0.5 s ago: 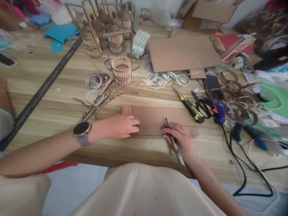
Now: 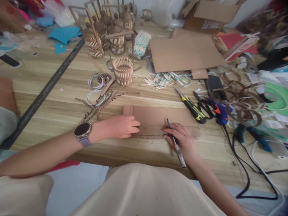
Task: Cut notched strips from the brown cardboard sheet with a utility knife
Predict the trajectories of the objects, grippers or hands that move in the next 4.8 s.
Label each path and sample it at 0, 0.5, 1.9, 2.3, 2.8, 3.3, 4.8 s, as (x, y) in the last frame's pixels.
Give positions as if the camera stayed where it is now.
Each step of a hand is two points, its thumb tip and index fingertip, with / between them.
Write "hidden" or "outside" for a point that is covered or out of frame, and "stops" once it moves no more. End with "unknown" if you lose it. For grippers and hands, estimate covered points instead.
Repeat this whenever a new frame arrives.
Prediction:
black and clear pen: (176, 142) (176, 143) (133, 147) (132, 146) (131, 148) (162, 148) hidden
right hand: (165, 134)/(162, 132) (165, 135)/(162, 133) (128, 142)/(123, 140) (128, 142)/(123, 141) (127, 142)/(123, 142) (157, 139)/(154, 140) unknown

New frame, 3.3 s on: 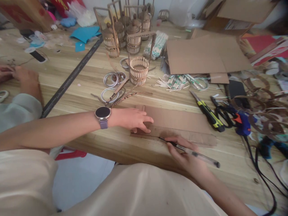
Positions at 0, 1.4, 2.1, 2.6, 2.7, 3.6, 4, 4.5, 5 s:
black and clear pen: (189, 151) hidden (182, 144) (212, 126) (193, 116) (178, 106) stops
transparent ruler: (172, 134) (172, 134) (172, 134) (170, 134) (171, 134) (171, 115) (171, 115) (169, 109) (170, 108)
narrow brown cardboard sheet: (172, 125) (172, 125) (172, 125) (172, 125) (172, 125) (173, 126) (171, 124) (169, 120) (171, 118)
yellow and black utility knife: (208, 113) (208, 113) (208, 113) (208, 113) (208, 113) (223, 111) (222, 133) (219, 148) (217, 153)
left hand: (136, 127)/(148, 134) (136, 128)/(147, 134) (137, 127)/(148, 135) (147, 135)/(148, 133) (152, 135)/(150, 132) (161, 142)/(161, 136) (160, 141)/(161, 125) (157, 132)/(159, 118) (170, 139)/(167, 139)

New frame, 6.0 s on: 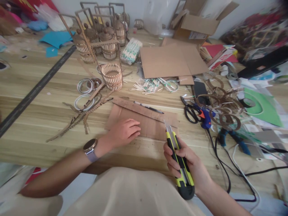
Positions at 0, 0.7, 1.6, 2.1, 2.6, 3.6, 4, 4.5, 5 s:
yellow and black utility knife: (178, 161) (173, 147) (166, 134) (170, 135) (169, 133) (172, 134) (174, 135) (177, 135) (180, 135)
left hand: (140, 131)/(140, 130) (140, 119)/(141, 112) (145, 124)/(143, 108) (145, 124)/(143, 108) unknown
right hand: (174, 152)/(173, 144) (163, 135)/(162, 138) (150, 135)/(148, 131) (159, 135)/(148, 131) (147, 135)/(142, 132) (161, 135)/(148, 130) (162, 134)/(154, 134) (164, 136)/(154, 134) (167, 136)/(157, 135)

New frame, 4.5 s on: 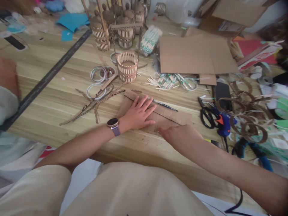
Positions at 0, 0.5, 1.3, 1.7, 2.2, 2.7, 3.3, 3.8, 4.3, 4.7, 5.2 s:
yellow and black utility knife: (193, 139) (195, 139) (205, 143) (207, 144) (213, 147) (220, 151) (224, 152) (229, 154) (231, 155) (222, 148) (176, 135)
right hand: (175, 136)/(163, 133) (178, 137)/(166, 134) (184, 138)/(171, 135) (188, 139)/(173, 135) (193, 140)/(179, 136) (196, 141)/(184, 136) (204, 144)/(188, 136) (205, 146)/(198, 146) (201, 146)/(197, 144) (197, 142)/(197, 141) (159, 132)/(156, 126)

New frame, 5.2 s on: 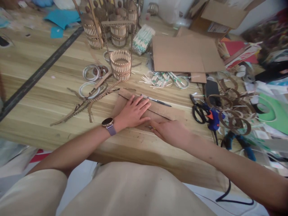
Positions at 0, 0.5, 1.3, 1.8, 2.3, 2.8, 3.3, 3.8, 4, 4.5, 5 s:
narrow brown cardboard sheet: (148, 116) (148, 116) (148, 116) (148, 116) (148, 116) (148, 116) (148, 116) (148, 116) (148, 116) (150, 116) (155, 118)
yellow and black utility knife: (170, 131) (175, 131) (209, 143) (221, 148) (222, 149) (185, 137) (170, 132) (202, 141) (220, 148) (200, 142) (167, 133)
right hand: (154, 129)/(151, 124) (159, 130)/(152, 126) (187, 135)/(177, 132) (194, 141)/(194, 142) (198, 144)/(195, 142) (167, 132)/(167, 128) (154, 129)/(153, 126) (178, 135)/(176, 133) (198, 142)/(197, 141) (181, 137)/(181, 135) (151, 130)/(154, 130)

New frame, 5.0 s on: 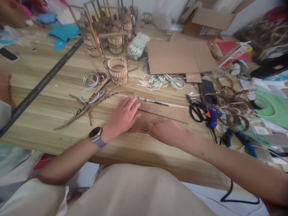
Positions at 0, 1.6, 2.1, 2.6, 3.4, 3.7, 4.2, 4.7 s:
yellow and black utility knife: (165, 133) (171, 129) (177, 130) (193, 134) (166, 132) (163, 131) (169, 130) (198, 133)
left hand: (139, 114)/(138, 104) (144, 117)/(145, 106) stops
right hand: (150, 131)/(152, 131) (154, 132)/(148, 130) (164, 130)/(155, 131) (172, 131)/(168, 133) (152, 131)/(154, 132) (147, 129)/(149, 131) (156, 130)/(150, 131) (182, 133)/(178, 133)

